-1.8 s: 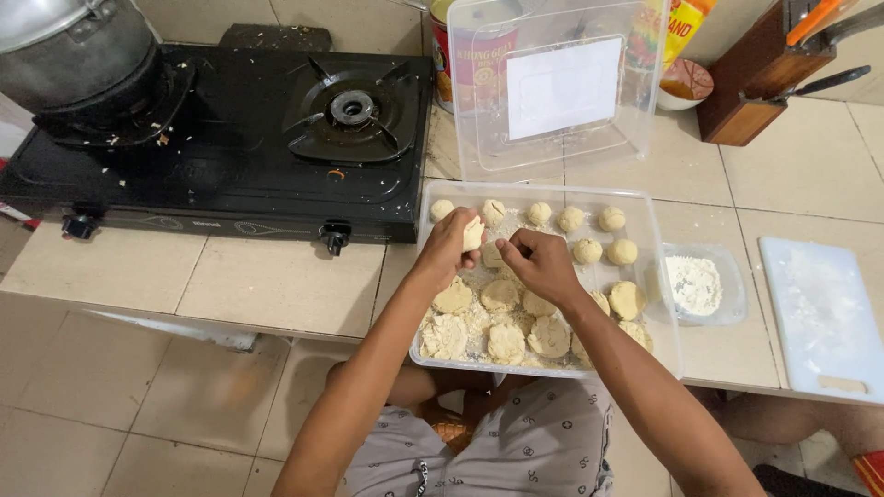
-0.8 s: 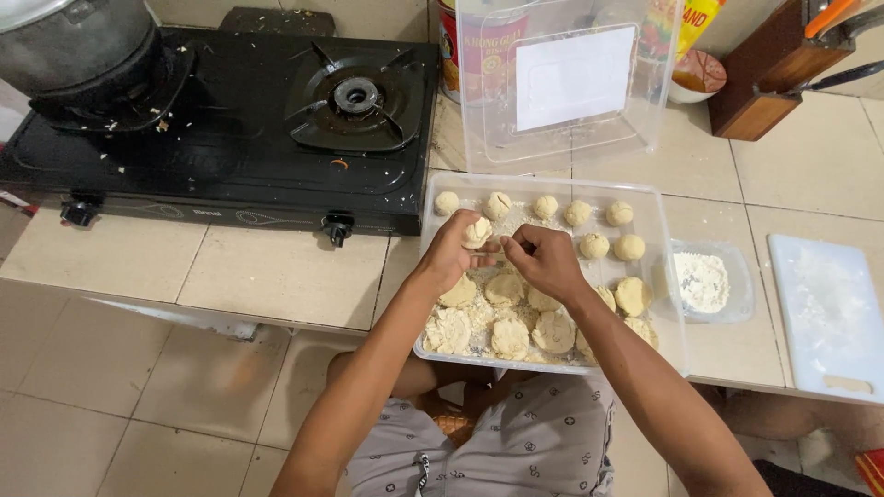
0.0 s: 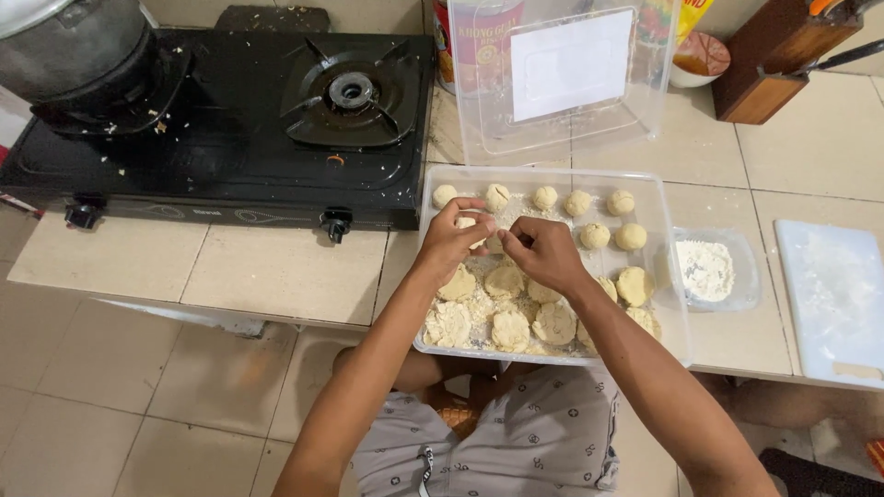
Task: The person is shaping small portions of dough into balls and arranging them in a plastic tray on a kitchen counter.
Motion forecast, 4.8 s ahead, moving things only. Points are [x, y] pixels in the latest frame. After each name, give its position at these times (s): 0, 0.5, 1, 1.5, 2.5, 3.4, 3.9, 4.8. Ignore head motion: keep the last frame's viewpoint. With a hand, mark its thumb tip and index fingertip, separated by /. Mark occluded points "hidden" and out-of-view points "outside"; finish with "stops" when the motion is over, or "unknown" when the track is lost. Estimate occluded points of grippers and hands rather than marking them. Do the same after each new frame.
left hand: [493, 224]/[481, 205] [490, 213]/[484, 223] [494, 212]/[487, 226] [491, 213]/[485, 213] [482, 222]/[480, 209] [498, 218]/[493, 230] [486, 209]/[481, 218] [479, 226]/[478, 214]

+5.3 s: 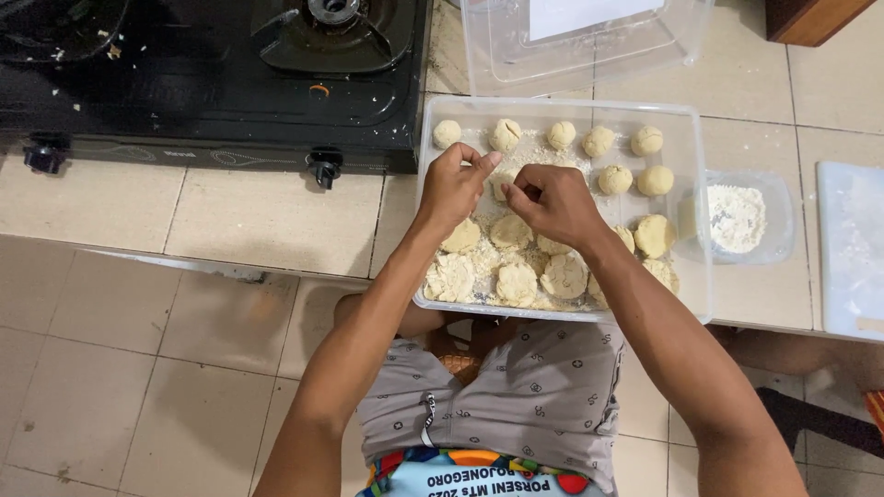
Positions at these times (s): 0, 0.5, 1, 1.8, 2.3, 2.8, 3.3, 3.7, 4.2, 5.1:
pale yellow dough piece: [467, 173] [479, 185] [477, 186] [474, 187] [482, 181] [490, 174] [513, 180] [511, 174] [513, 182] [516, 174]
left hand: [494, 153]/[483, 166] [496, 159]/[491, 168] [494, 148]/[484, 160] [489, 166]/[493, 154] [479, 144]/[481, 164] [490, 151]/[485, 141] [515, 165]/[504, 192] [518, 171]/[504, 192] [522, 171]/[496, 200] [508, 157]/[507, 188]
right hand: [505, 189]/[517, 197] [505, 186]/[517, 197] [505, 189]/[515, 199] [507, 187]/[519, 198] [506, 190]/[517, 199] [494, 204]/[509, 174] [500, 198]/[528, 187] [505, 197]/[532, 194] [500, 200]/[528, 197] [501, 187]/[513, 205]

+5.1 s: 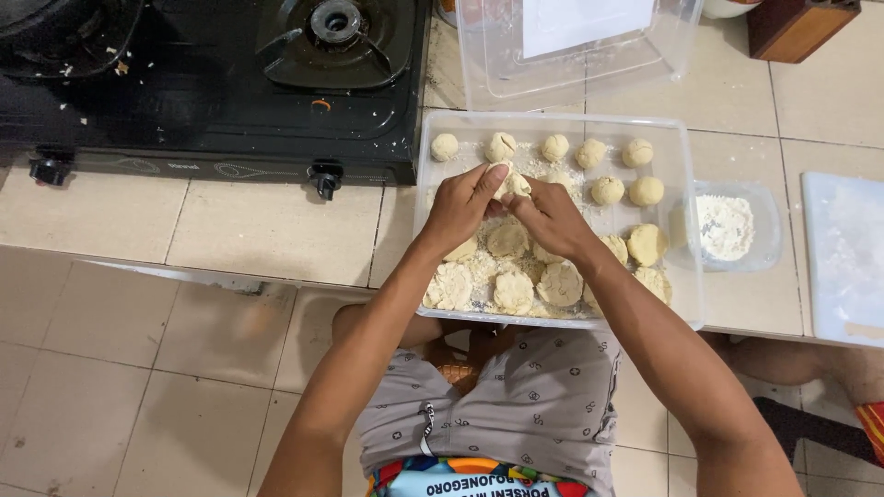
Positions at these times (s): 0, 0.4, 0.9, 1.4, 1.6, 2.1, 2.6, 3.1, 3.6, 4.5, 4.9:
left hand: [502, 167]/[502, 196] [507, 169]/[505, 196] [502, 175]/[502, 183] [508, 177]/[515, 160] [510, 182]/[520, 163] [508, 189]/[503, 154] [498, 171]/[494, 150] [495, 164]/[497, 161] [505, 172]/[509, 174] stops
right hand: [496, 195]/[507, 212] [505, 181]/[509, 209] [498, 193]/[505, 210] [515, 165]/[512, 196] [515, 175]/[518, 198] [516, 174]/[515, 201] [515, 170]/[515, 195] [503, 176]/[509, 189] [501, 196]/[506, 187] [521, 187]/[516, 159] [512, 193]/[516, 191]

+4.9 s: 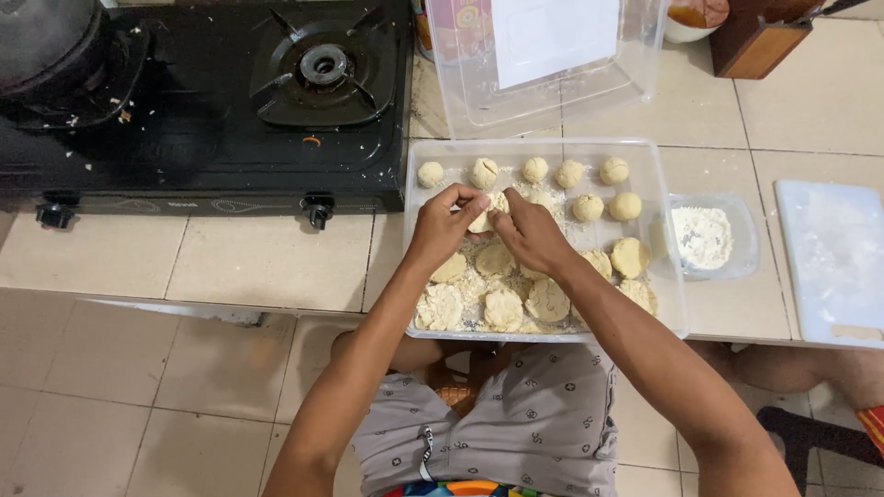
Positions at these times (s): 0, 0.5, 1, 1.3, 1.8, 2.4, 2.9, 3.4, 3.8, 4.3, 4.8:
pale yellow dough piece: [490, 210] [489, 213] [489, 213] [496, 211] [494, 211] [493, 217] [492, 219] [498, 220] [493, 217] [478, 229] [480, 232]
left hand: [488, 198]/[486, 195] [489, 198]/[492, 192] [490, 200]/[494, 194] [489, 201]/[494, 196] [486, 205]/[491, 200] [484, 211]/[488, 208] [486, 215]/[488, 207] [495, 216]/[497, 204] [485, 204]/[491, 200] [468, 219]/[476, 219] [469, 228]/[474, 217]
right hand: [496, 217]/[501, 214] [489, 221]/[500, 219] [489, 220]/[502, 220] [488, 219]/[499, 222] [485, 221]/[502, 222] [487, 232]/[503, 227] [487, 229]/[502, 226] [490, 229]/[505, 223] [483, 226]/[504, 226] [476, 233]/[501, 257] [475, 235]/[472, 237]

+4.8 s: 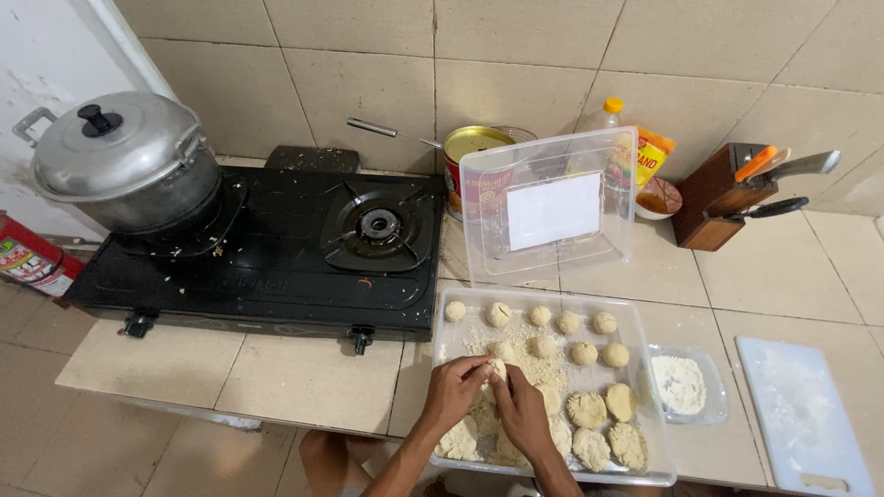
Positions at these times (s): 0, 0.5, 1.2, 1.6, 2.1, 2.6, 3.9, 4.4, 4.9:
pale yellow dough piece: [497, 370] [497, 375] [494, 378] [490, 379] [488, 381] [496, 382] [498, 392] [496, 387] [495, 384]
left hand: [489, 367]/[492, 356] [492, 366]/[493, 368] [497, 370]/[492, 379] [493, 367]/[474, 385] [490, 370]/[475, 387] [496, 380]/[480, 363] [494, 378]/[493, 387] [497, 384]/[492, 415] [490, 372]/[490, 370]
right hand: [493, 374]/[489, 373] [492, 380]/[490, 378] [492, 384]/[499, 399] [487, 389]/[496, 406] [489, 386]/[496, 401] [509, 391]/[501, 404] [502, 390]/[499, 414] [501, 399]/[500, 413] [486, 402]/[502, 370]

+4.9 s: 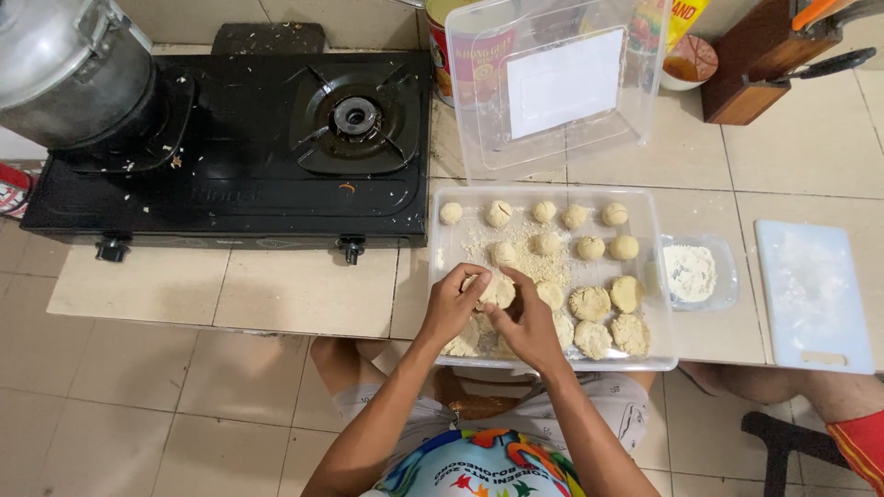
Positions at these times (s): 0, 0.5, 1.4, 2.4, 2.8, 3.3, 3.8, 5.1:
pale yellow dough piece: [495, 289] [496, 291] [496, 287] [513, 291] [521, 302] [523, 302] [523, 317] hidden
left hand: [489, 277]/[490, 274] [491, 278]/[498, 276] [501, 288]/[496, 277] [507, 307]/[511, 280] [480, 278]/[489, 273] [476, 275]/[488, 273] [471, 271]/[488, 272] [480, 274]/[493, 278]
right hand: [485, 307]/[502, 274] [481, 302]/[503, 270] [493, 295]/[495, 274] [522, 260]/[489, 282] [526, 269]/[508, 303] [526, 277]/[512, 284] [523, 292]/[517, 285] [524, 281]/[526, 275]

